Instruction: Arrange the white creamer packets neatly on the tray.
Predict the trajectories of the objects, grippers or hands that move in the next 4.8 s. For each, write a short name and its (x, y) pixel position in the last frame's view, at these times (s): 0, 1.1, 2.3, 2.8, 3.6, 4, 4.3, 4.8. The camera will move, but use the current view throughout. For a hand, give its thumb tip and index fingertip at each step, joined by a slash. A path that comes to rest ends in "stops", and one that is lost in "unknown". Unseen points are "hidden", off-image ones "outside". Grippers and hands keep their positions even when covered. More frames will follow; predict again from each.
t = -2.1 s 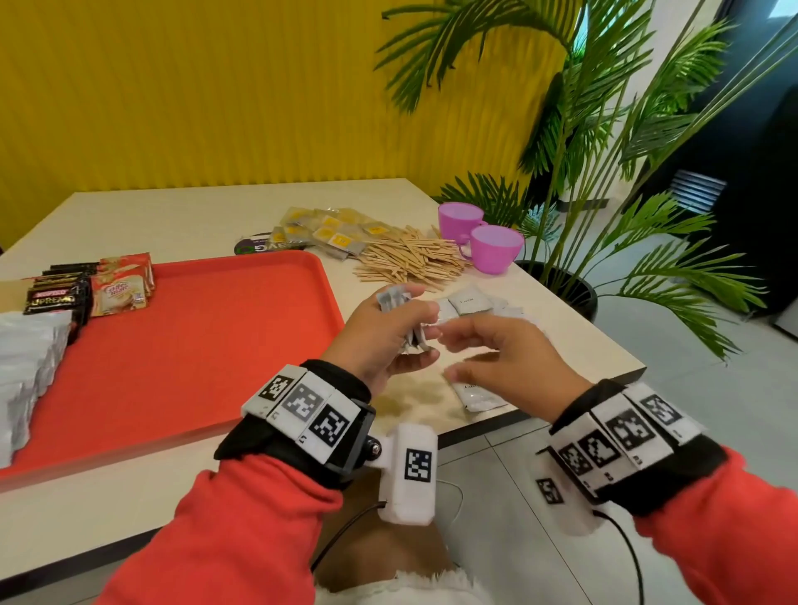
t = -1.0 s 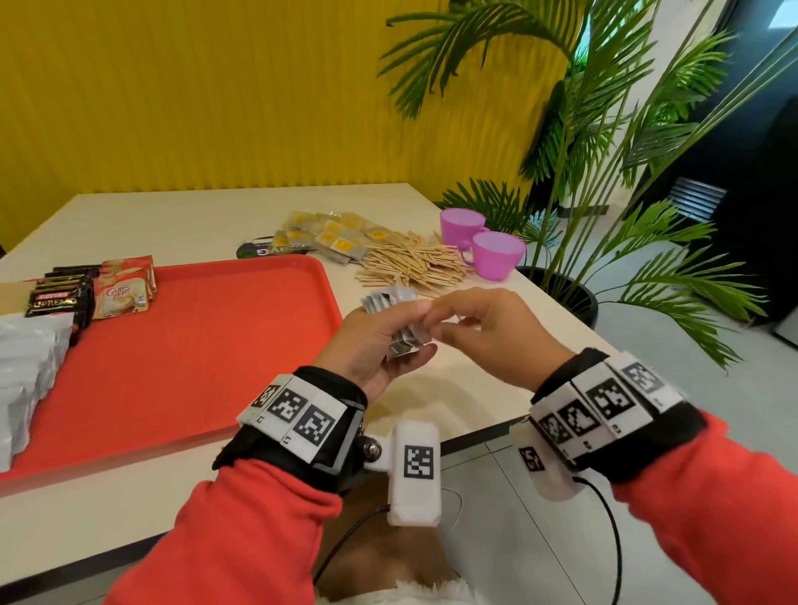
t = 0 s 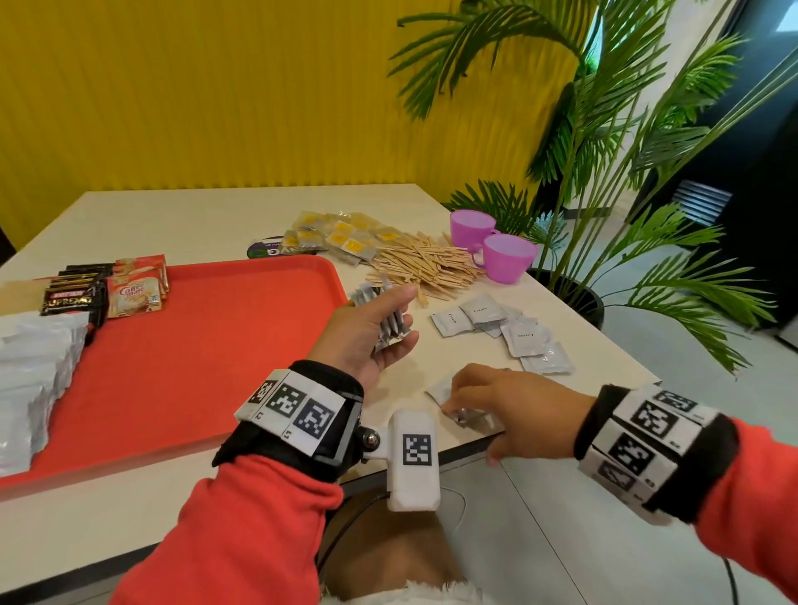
stack of white creamer packets: (383, 316) (387, 312) (384, 308) (391, 308) (385, 306) (390, 309) (396, 319) (401, 308)
white creamer packet: hidden hidden hidden hidden (521, 321) (473, 286) (421, 292) hidden
left hand: (417, 284)/(410, 294) (418, 292)/(421, 296) (415, 285)/(416, 289) (421, 302)/(422, 299) (404, 301)/(412, 288) (411, 304)/(419, 291) (430, 303)/(431, 303) (433, 321)/(436, 322)
right hand: (474, 454)/(434, 404) (459, 276)/(458, 279) (418, 298)/(429, 302) (412, 300)/(438, 306) (522, 334)/(538, 324) (474, 297)/(464, 289) (414, 311)/(423, 294) (458, 295)/(464, 275)

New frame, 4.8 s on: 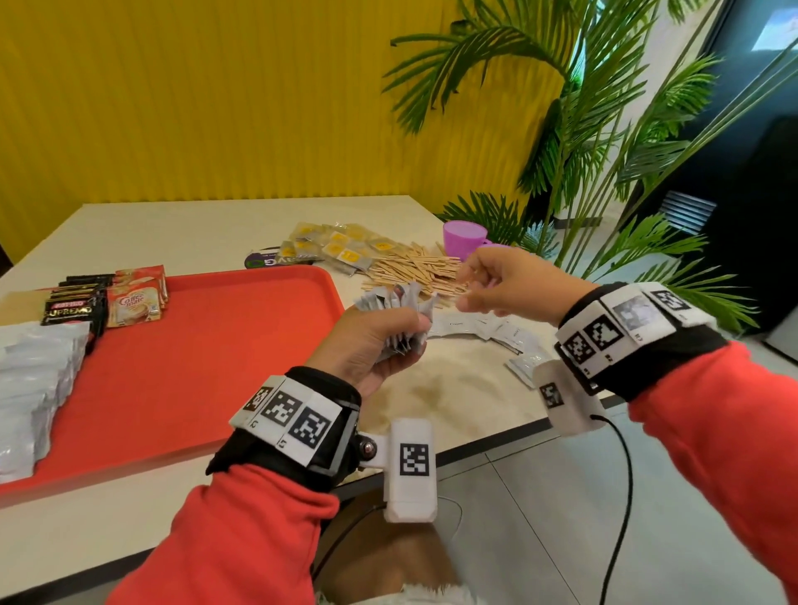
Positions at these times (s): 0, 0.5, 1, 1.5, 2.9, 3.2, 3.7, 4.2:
stack of white creamer packets: (397, 314) (396, 316) (388, 318) (322, 281) (136, 313) (141, 328) (138, 329) (128, 332)
white creamer packet: (525, 368) (524, 363) (424, 296) hidden hidden hidden hidden hidden
left hand: (427, 327)/(430, 328) (430, 320)/(426, 318) (423, 323)/(422, 304) (348, 314)/(366, 264) (112, 314)/(114, 304) (118, 321)/(115, 313) (111, 317)/(119, 280) (121, 267)/(117, 279)
right hand: (451, 303)/(456, 283) (519, 379)/(545, 370) (410, 320)/(418, 306) (338, 305)/(302, 247) (129, 327)/(116, 304) (122, 340)/(124, 302) (120, 360)/(129, 342) (129, 359)/(130, 354)

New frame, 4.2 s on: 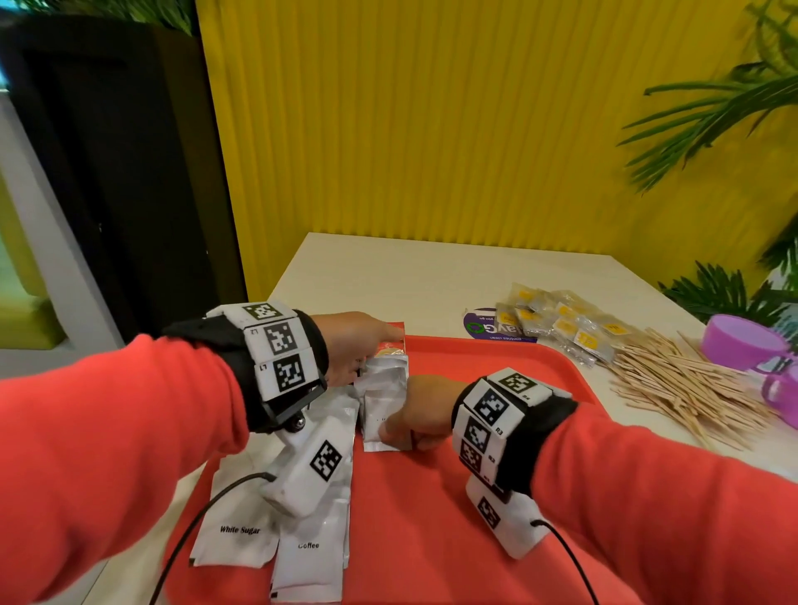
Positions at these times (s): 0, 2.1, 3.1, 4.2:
stack of white creamer packets: (382, 399) (391, 424) (387, 433) (384, 438)
left hand: (400, 338)/(378, 340) (405, 295)/(387, 316) (381, 391)/(378, 381) (382, 387)/(395, 371)
right hand: (392, 439)/(398, 437) (412, 336)/(411, 367) (402, 399)/(398, 406) (412, 421)/(415, 418)

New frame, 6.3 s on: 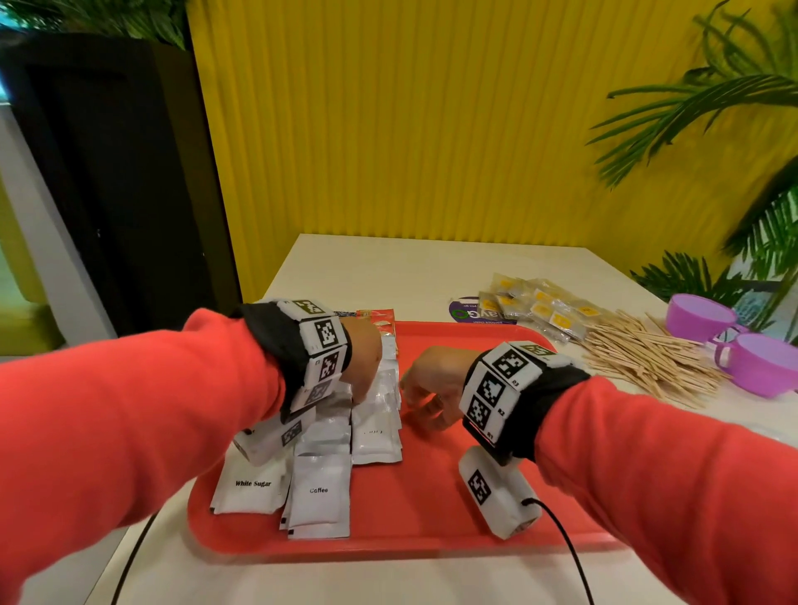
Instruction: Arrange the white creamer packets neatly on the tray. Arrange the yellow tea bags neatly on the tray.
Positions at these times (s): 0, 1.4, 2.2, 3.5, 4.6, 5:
small stack of white creamer packets: hidden hidden hidden (721, 393) (708, 419) (697, 407)
white creamer packet: hidden (672, 462) (716, 466) (728, 384) hidden hidden
left hand: (362, 395)/(360, 377) (679, 432)/(653, 413) (700, 441)/(698, 458) (748, 413)/(766, 403) (767, 420)/(726, 397) (737, 419)/(732, 403)
right hand: (411, 393)/(400, 401) (725, 490)/(661, 438) (744, 495)/(709, 454) (754, 381)/(750, 379) (722, 427)/(739, 421) (757, 407)/(741, 392)

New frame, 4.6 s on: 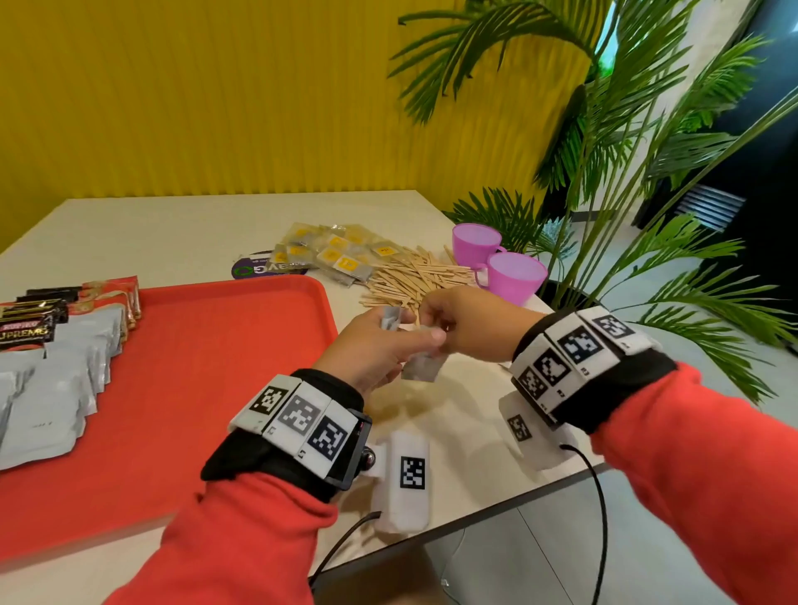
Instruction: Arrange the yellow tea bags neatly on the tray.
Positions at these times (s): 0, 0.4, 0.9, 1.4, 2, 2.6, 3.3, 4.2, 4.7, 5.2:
small stack of white creamer packets: (405, 337) (395, 328) (392, 324) (410, 343) (385, 330) (353, 314) (85, 381) (5, 498) outside outside
white creamer packet: hidden (524, 366) (488, 365) (426, 354) hidden hidden hidden hidden hidden hidden
white creamer packet: hidden hidden (502, 389) (502, 389) (465, 379) (368, 297) hidden hidden hidden hidden
left hand: (443, 329)/(425, 314) (424, 333)/(425, 318) (436, 327)/(424, 305) (446, 303)/(446, 327) (430, 348)/(422, 297) (385, 307)/(388, 296) (91, 362)/(80, 335) outside outside outside
right hand: (429, 342)/(428, 334) (457, 318)/(449, 306) (500, 376)/(501, 353) (428, 332)/(414, 305) (482, 400)/(458, 373) (364, 331)/(362, 296) (69, 412)/(49, 408) (13, 515)/(51, 502) (32, 530)/(39, 517) (9, 519)/(34, 490)

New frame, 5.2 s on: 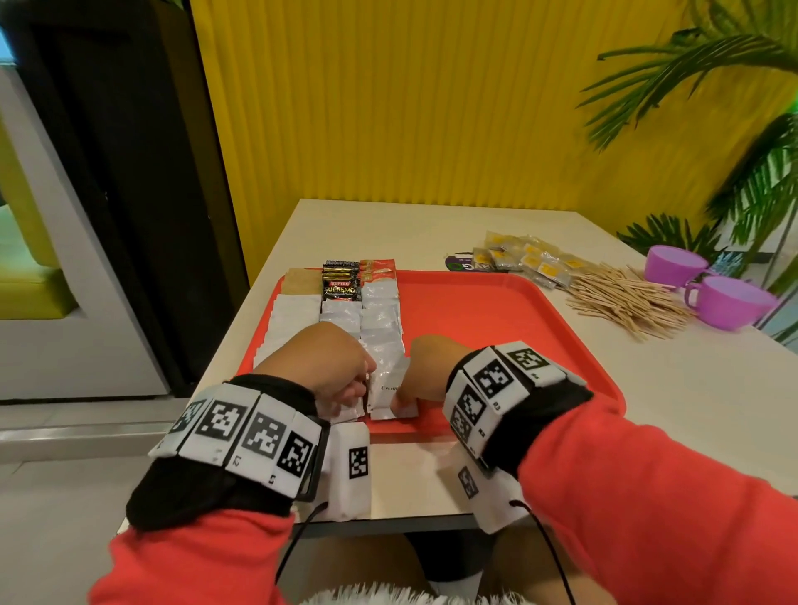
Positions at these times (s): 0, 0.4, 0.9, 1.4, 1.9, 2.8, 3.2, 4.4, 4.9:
left hand: (359, 363)/(378, 374) (317, 355)/(329, 336) unknown
right hand: (397, 408)/(409, 393) (409, 414)/(411, 412) (406, 385)/(403, 396) (409, 374)/(407, 376) (394, 324)/(400, 325) (383, 271)/(395, 296) (379, 265)/(390, 292) (579, 198)/(573, 197) (578, 209)/(577, 203)

